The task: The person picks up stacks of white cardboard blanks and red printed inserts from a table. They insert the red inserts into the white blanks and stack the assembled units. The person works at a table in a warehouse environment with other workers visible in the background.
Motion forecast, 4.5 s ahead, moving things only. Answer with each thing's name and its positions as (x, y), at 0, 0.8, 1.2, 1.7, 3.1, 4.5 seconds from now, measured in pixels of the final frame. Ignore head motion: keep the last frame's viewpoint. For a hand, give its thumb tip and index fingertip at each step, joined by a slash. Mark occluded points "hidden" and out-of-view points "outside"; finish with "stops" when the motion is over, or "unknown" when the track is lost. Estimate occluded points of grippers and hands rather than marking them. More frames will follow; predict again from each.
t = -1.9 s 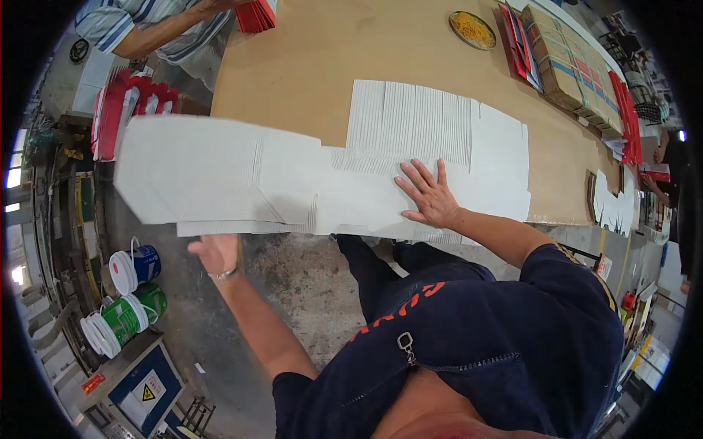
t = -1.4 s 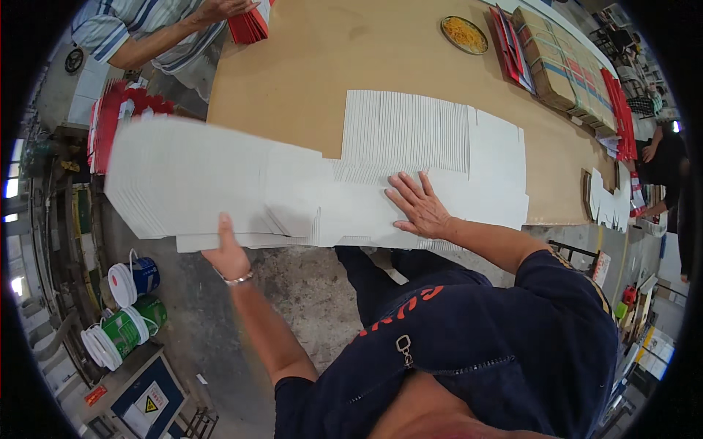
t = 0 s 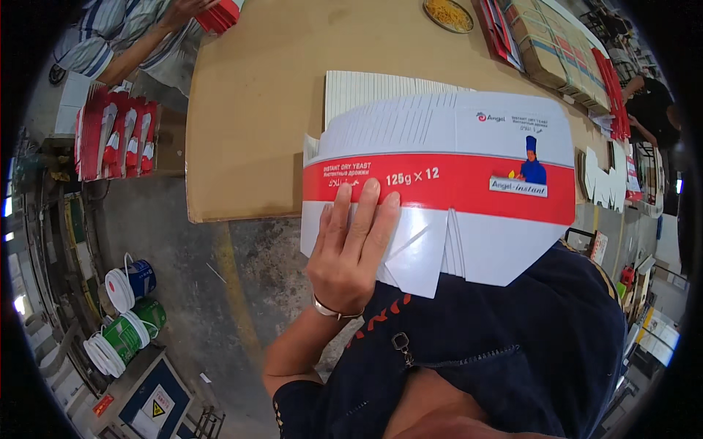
fanned stack of white carton blanks with red print: (428, 192) (343, 189) (337, 189) (344, 194) (334, 188) (331, 189)
left hand: (362, 228)/(368, 192) (243, 215)/(227, 204) (216, 210)/(211, 208) (213, 210)/(213, 209) (208, 209)/(207, 206) (213, 210)/(219, 218)

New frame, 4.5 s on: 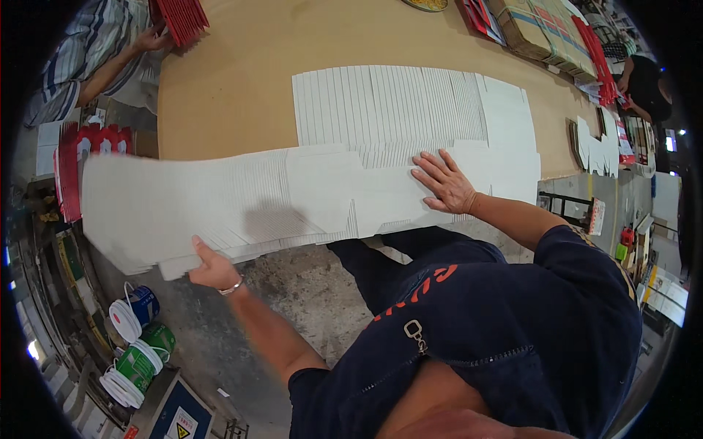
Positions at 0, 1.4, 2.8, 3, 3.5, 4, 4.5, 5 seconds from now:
fanned stack of white carton blanks with red print: (316, 195) (296, 185) (217, 209) (218, 209) (219, 210) (223, 212) (217, 214) (224, 212)
left hand: (198, 239)/(206, 246) (181, 267)/(195, 255) (164, 238)/(167, 234) (163, 236)/(165, 232) (161, 238)/(164, 234) (173, 237)/(175, 234) (190, 233)/(184, 231) (213, 232)/(210, 235)

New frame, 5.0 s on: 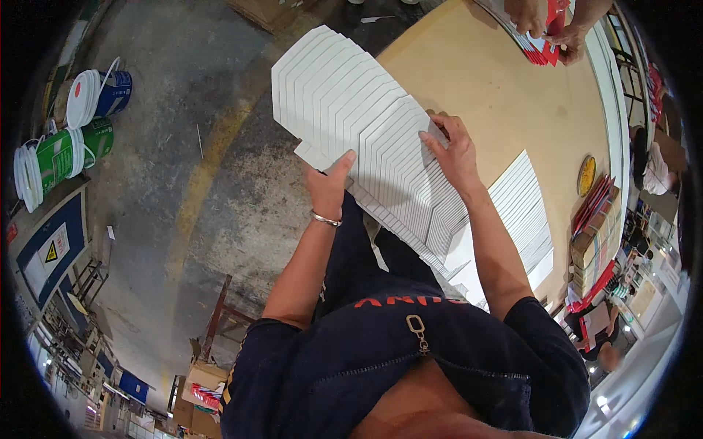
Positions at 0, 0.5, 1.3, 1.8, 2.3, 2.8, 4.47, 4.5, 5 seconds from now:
fanned stack of white carton blanks with red print: (387, 156) (388, 155) (389, 158) (393, 158) (398, 164) (401, 167) (395, 164) stops
left hand: (354, 156)/(327, 141) (355, 158)/(342, 147) (354, 159)/(346, 151) (353, 158)/(341, 146) (351, 161)/(278, 151) (366, 191)/(361, 159) (360, 171)/(294, 150) (361, 170)/(295, 150) (362, 171)/(303, 145)
right hand: (424, 135)/(433, 117) (427, 138)/(434, 119) (431, 140)/(438, 138) (434, 139)/(441, 136) (453, 151)/(452, 152) (455, 153)/(453, 154) (448, 152)/(449, 155) stops

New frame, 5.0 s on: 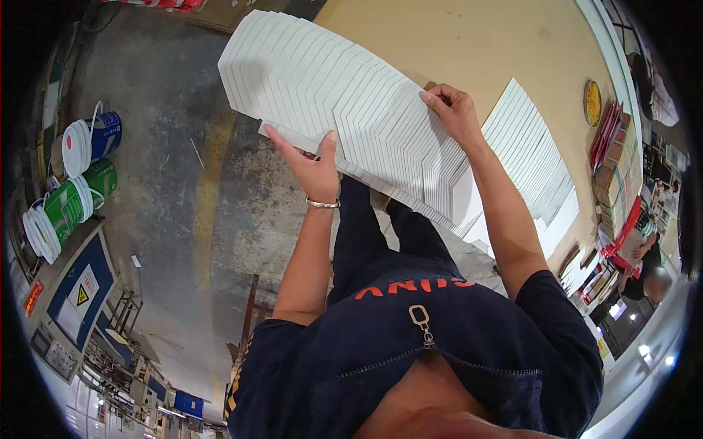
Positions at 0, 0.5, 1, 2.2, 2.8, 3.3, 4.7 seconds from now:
fanned stack of white carton blanks with red print: (368, 121) (372, 122) (381, 131) (488, 218) (499, 230) (502, 231) (492, 221)
left hand: (334, 136)/(269, 126) (338, 139)/(274, 125) (332, 140)/(265, 131) (418, 176)/(404, 153) (447, 210)/(430, 178) (468, 225)/(455, 209) (413, 180)/(399, 157)
right hand: (423, 96)/(426, 101) (420, 93)/(426, 98) (442, 88)/(436, 89) (523, 240)/(541, 230) stops

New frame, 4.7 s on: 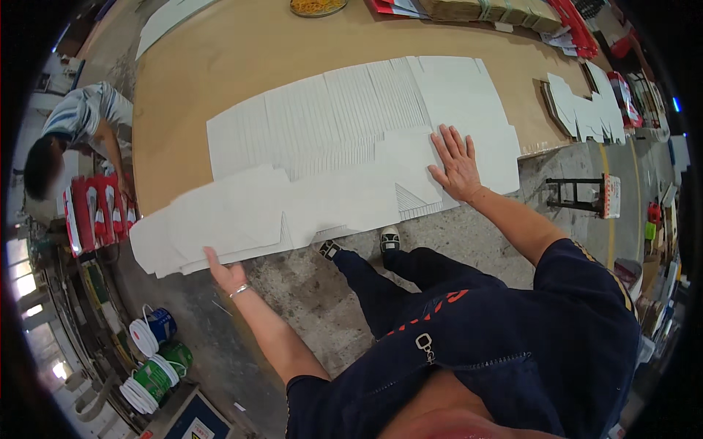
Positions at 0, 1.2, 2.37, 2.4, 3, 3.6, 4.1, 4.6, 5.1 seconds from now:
fanned stack of white carton blanks with red print: (319, 203) (322, 202) (329, 187) (330, 189) (309, 204) (312, 204) (224, 220) (207, 231) (203, 233)
left hand: (207, 247)/(210, 239) (213, 245)/(215, 244) (216, 242)/(220, 236) (217, 241)/(221, 234) (218, 250)/(223, 242) (212, 246)/(220, 248) (233, 246)/(237, 245) (197, 274)/(200, 271) (192, 254)/(194, 256)

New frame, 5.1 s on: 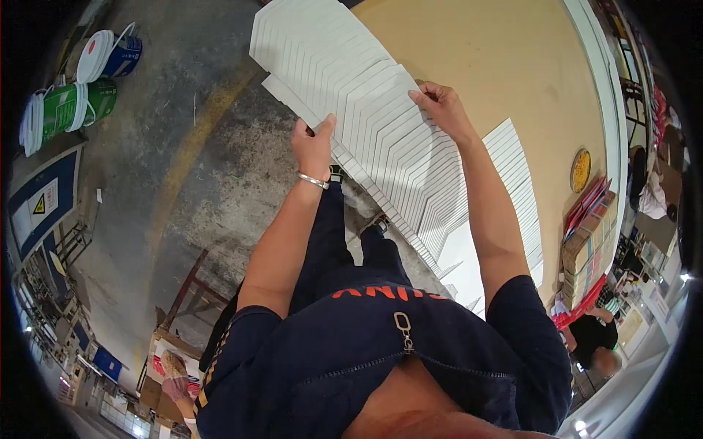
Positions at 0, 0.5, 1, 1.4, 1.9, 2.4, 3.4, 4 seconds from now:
left hand: (331, 118)/(324, 118) (331, 119)/(323, 115) (368, 159)/(362, 154) (372, 161)/(365, 155) (379, 167)/(372, 162) (377, 167)/(370, 161) (377, 169)/(367, 159) (383, 177)/(373, 168)
right hand: (412, 95)/(417, 102) (412, 96)/(416, 102) (422, 136)/(437, 118) (446, 145)/(452, 138) (452, 158)/(458, 153) (454, 165)/(459, 160) (447, 160)/(449, 157) (459, 166)/(462, 165)

